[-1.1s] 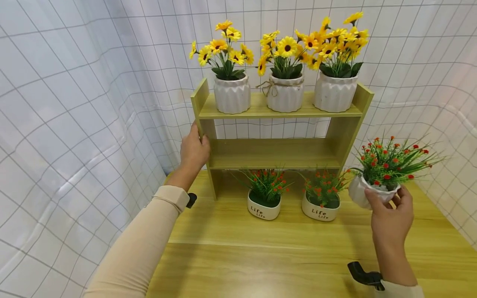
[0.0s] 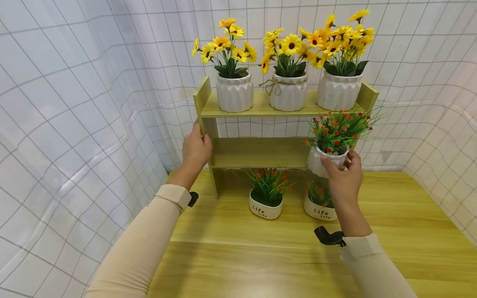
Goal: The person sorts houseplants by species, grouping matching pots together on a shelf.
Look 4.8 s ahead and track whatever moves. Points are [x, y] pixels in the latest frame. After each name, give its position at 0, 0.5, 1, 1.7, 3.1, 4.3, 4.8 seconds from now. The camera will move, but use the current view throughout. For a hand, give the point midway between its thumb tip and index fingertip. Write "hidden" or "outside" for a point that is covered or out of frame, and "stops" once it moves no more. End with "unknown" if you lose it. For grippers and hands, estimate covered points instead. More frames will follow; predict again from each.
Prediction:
red-flowered plant in ribbed white pot: [331, 150] [320, 147] [318, 142] [317, 138] stops
right hand: [326, 151] [316, 147] [315, 140] [316, 135] [340, 202] [325, 203] [325, 202]

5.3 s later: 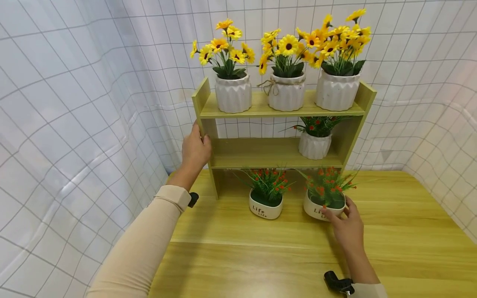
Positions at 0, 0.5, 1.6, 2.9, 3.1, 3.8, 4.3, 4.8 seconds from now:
red-flowered plant in oval 'Life' pot: [326, 199] [328, 187] [285, 150] [276, 138] stops
right hand: [327, 200] [330, 189] [286, 151] [278, 135] [279, 137] [296, 179] [272, 203] [266, 200]

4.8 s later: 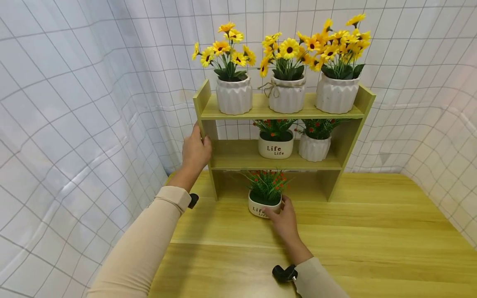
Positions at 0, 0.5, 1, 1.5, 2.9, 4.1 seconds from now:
red-flowered plant in oval 'Life' pot: [265, 198] [266, 200] [267, 200] [267, 199] [261, 164] [237, 147]
right hand: [265, 201] [267, 202] [268, 202] [267, 201] [263, 169] [236, 148]

